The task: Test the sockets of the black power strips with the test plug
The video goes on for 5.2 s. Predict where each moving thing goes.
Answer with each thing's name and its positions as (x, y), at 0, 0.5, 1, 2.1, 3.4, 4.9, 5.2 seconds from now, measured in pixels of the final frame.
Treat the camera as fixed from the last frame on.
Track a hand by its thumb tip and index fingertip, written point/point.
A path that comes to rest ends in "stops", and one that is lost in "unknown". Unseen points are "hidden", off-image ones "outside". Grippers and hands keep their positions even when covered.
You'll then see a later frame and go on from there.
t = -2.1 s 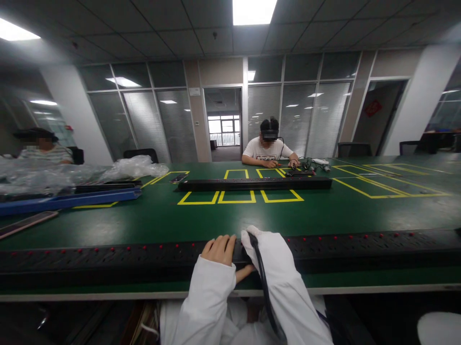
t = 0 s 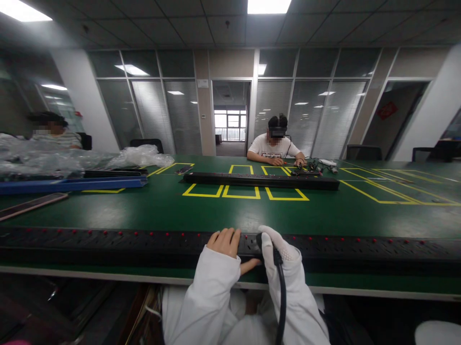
black test plug with cable: (269, 247) (271, 243) (273, 240) (250, 249) stops
left hand: (255, 258)/(241, 230) (257, 259)/(239, 230) (276, 260)/(259, 232) (238, 239)/(242, 231) stops

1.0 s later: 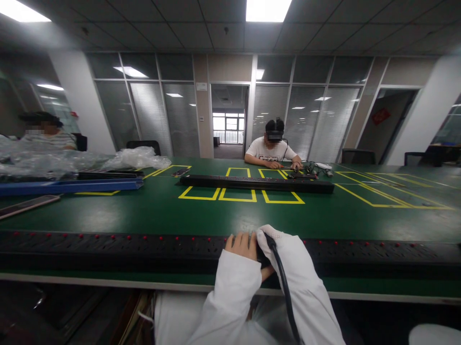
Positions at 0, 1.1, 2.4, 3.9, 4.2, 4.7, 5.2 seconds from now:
black test plug with cable: (269, 242) (246, 252) stops
left hand: (272, 263)/(255, 234) (234, 242)/(239, 234) stops
right hand: (257, 239)/(260, 234) (239, 246)/(247, 238) stops

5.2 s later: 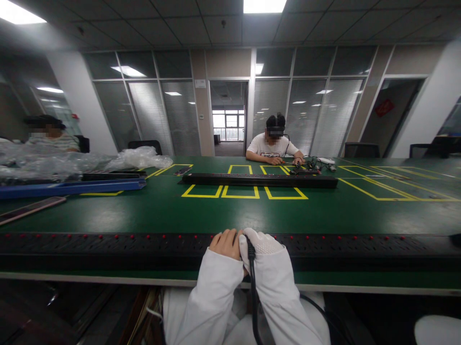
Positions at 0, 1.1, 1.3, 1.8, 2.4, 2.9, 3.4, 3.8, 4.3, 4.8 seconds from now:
left hand: (238, 237)/(242, 230) (239, 240)/(242, 230) (238, 239)/(242, 230) (238, 237)/(242, 230) (238, 238)/(242, 230) (239, 240)/(242, 232) (239, 243)/(242, 231) (239, 248)/(242, 231) (240, 255)/(242, 232) (245, 255)/(243, 231)

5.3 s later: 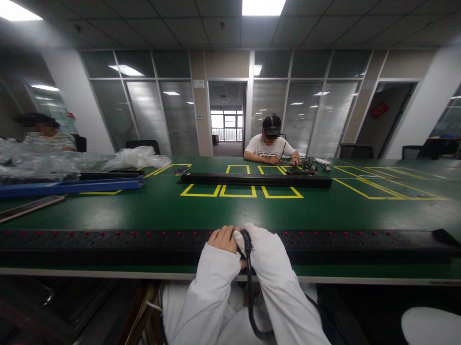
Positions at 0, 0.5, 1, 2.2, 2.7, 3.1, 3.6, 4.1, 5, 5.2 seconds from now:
black test plug with cable: (246, 241) (247, 238) (251, 232) (261, 235) (258, 242) (254, 242) (249, 245) stops
left hand: (244, 252)/(240, 227) (246, 251)/(241, 227) (247, 250)/(241, 229) (257, 252)/(245, 226) (254, 253)/(245, 228) (248, 253)/(242, 229) (242, 253)/(238, 229) stops
right hand: (239, 237)/(247, 230) (240, 229)/(246, 232) (245, 226)/(248, 230) (252, 233)/(259, 228) (249, 237)/(257, 230) (245, 235)/(253, 231) (240, 238)/(249, 231) (240, 239)/(249, 231) (244, 234)/(246, 235) (244, 234)/(246, 235)

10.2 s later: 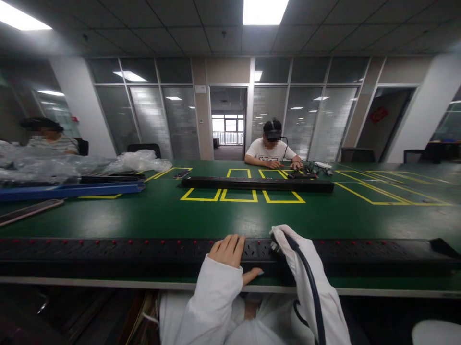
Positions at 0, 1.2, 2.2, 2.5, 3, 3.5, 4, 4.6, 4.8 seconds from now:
black test plug with cable: (279, 243) (268, 250) (257, 253) stops
left hand: (259, 266)/(245, 236) (266, 266)/(255, 237) (241, 267)/(246, 238) (238, 268)/(242, 239) (241, 266)/(243, 239) (244, 268)/(243, 238) stops
right hand: (274, 237)/(275, 235) (258, 245)/(265, 236) (253, 245)/(261, 235) (248, 246)/(256, 236) (248, 248)/(254, 237) stops

